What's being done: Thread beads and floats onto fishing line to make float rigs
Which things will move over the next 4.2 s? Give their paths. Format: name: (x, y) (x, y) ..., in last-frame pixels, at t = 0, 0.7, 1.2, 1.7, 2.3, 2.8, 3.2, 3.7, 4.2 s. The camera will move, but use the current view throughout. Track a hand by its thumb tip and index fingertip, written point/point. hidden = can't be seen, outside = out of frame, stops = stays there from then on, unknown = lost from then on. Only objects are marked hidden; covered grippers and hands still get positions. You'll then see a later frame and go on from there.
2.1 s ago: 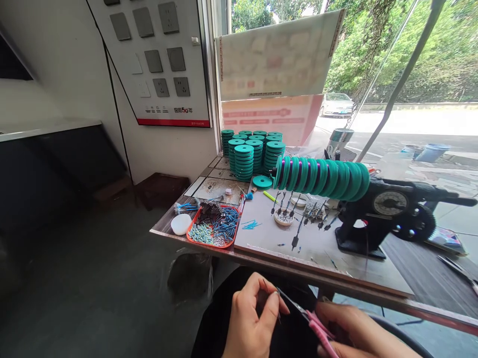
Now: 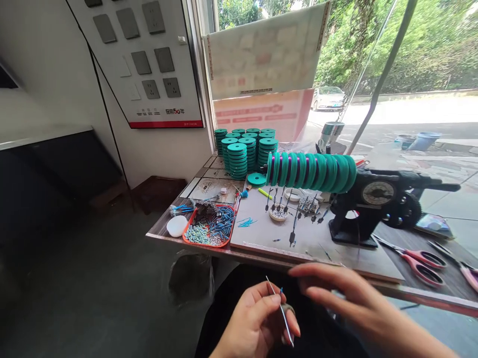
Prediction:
thin metal threading needle: (280, 310) (283, 299) (284, 297) (259, 257) (243, 230) (251, 227) stops
fishing line with small blue float piece: (282, 290) (275, 286) (276, 285) hidden hidden hidden hidden hidden (266, 276)
left hand: (285, 294)/(284, 301) (281, 285)/(277, 296) (283, 286)/(277, 296) (254, 263)/(259, 271) (279, 224)/(278, 220) (282, 298)/(277, 307) unknown
right hand: (315, 286)/(301, 270) (275, 274)/(278, 288) (277, 278)/(278, 288) (297, 258)/(294, 264) (305, 253)/(304, 258) (277, 303)/(267, 311) (268, 307)/(275, 325) (277, 281)/(269, 280) (273, 279)/(267, 272)

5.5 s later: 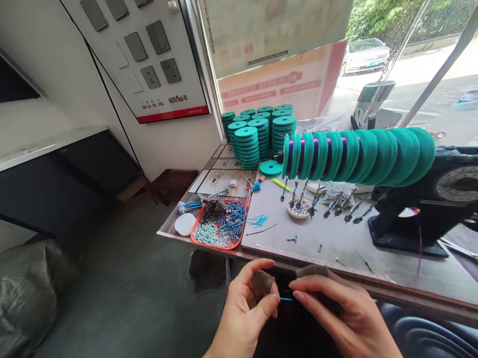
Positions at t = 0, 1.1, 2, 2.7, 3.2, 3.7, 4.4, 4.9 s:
fishing line with small blue float piece: (285, 298) (284, 312) (285, 317) stops
left hand: (282, 294)/(275, 265) (280, 313)/(281, 313) (283, 314)/(283, 319) (282, 316)/(284, 320) (281, 316)/(283, 320) (279, 314)/(281, 318) (275, 314)/(279, 316) (275, 314)/(279, 315)
right hand: (298, 295)/(290, 294) (299, 312)/(291, 318) (292, 318)/(293, 330) (293, 316)/(293, 330) (292, 316)/(293, 329) (292, 318)/(292, 331) (293, 318)/(292, 329) (293, 317)/(290, 327)

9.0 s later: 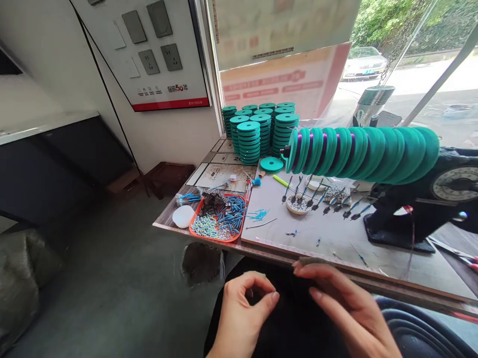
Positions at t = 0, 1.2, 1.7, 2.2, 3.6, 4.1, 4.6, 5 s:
fishing line with small blue float piece: (278, 292) (283, 300) (283, 304) (282, 305) (279, 302) stops
left hand: (277, 292)/(275, 298) (286, 302)/(283, 307) (281, 303)/(282, 309) (281, 306)/(281, 312) (274, 301)/(276, 315) stops
right hand: (315, 287)/(305, 274) (283, 296)/(282, 302) (286, 298)/(284, 309) (285, 301)/(284, 311) (283, 302)/(282, 311) (282, 302)/(279, 308) (281, 300)/(279, 308) (279, 299)/(278, 308)

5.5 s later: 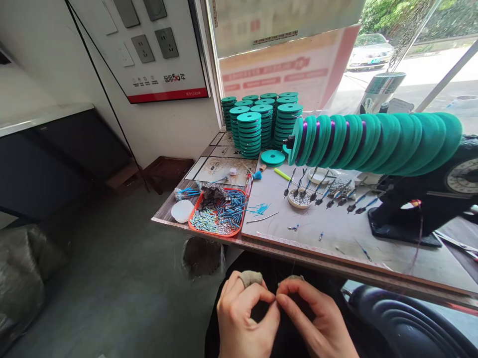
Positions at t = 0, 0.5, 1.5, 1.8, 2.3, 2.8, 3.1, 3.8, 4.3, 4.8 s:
left hand: (269, 294)/(272, 309) (270, 294)/(276, 304) (270, 298)/(274, 310) (268, 297)/(272, 309) (268, 297)/(271, 310) (267, 296)/(273, 313) (266, 297)/(271, 312) (265, 299)/(270, 315) (264, 300)/(270, 316) (264, 301)/(271, 319)

